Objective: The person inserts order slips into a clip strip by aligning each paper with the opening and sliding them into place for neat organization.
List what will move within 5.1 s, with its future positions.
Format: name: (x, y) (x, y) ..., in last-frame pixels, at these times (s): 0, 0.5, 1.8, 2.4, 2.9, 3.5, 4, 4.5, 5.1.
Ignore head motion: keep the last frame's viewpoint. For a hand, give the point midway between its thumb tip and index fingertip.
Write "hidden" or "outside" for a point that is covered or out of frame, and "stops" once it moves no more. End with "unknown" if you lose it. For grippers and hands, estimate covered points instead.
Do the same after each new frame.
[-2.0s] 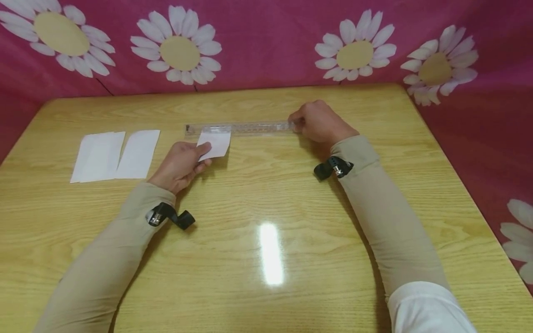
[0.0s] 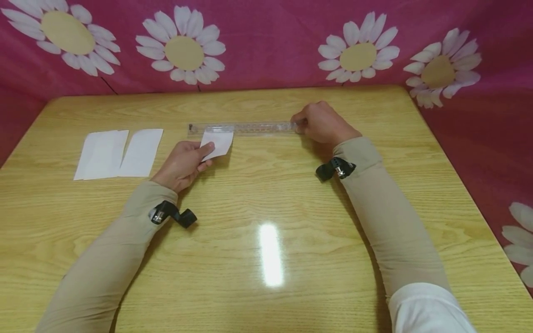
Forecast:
white paper order slip: (217, 143) (217, 143) (227, 143) (230, 142) (234, 142) (238, 142) (239, 142) (244, 142) (249, 142)
left hand: (221, 148) (221, 149) (232, 147) (235, 146) (238, 147) (242, 147) (244, 148) (249, 146) (254, 146)

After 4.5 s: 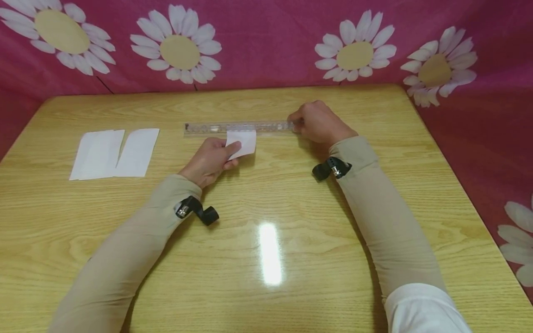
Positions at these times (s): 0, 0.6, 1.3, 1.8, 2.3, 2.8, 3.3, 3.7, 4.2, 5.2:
white paper order slip: (241, 142) (246, 142) (250, 141) (253, 141) (257, 141) (259, 140) stops
left hand: (245, 146) (251, 146) (254, 146) (258, 145) (263, 145) (266, 146) stops

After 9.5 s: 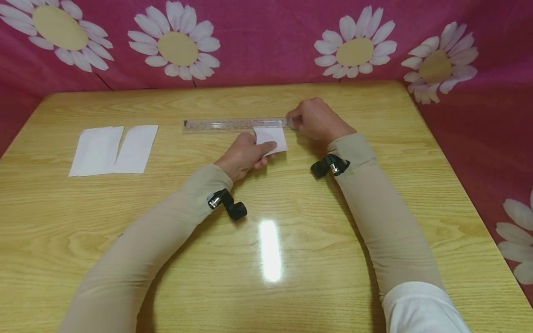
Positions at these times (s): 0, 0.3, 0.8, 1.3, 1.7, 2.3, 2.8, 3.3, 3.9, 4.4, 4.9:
white paper order slip: (270, 138) (272, 138) (277, 138) (281, 138) (284, 138) (286, 139) stops
left hand: (278, 147) (279, 148) (282, 148) (289, 148) (290, 148) stops

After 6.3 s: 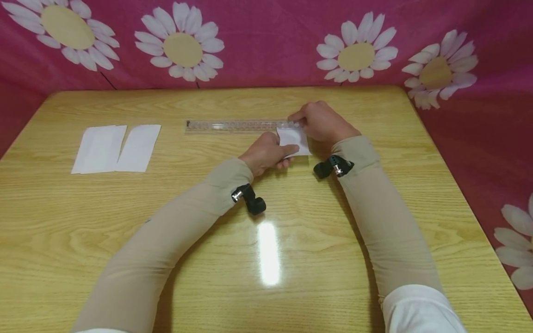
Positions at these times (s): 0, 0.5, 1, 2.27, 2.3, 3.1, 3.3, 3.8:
left hand: (298, 151) (296, 152) (284, 156) (217, 125) (216, 124) (168, 101) (157, 97) (130, 99)

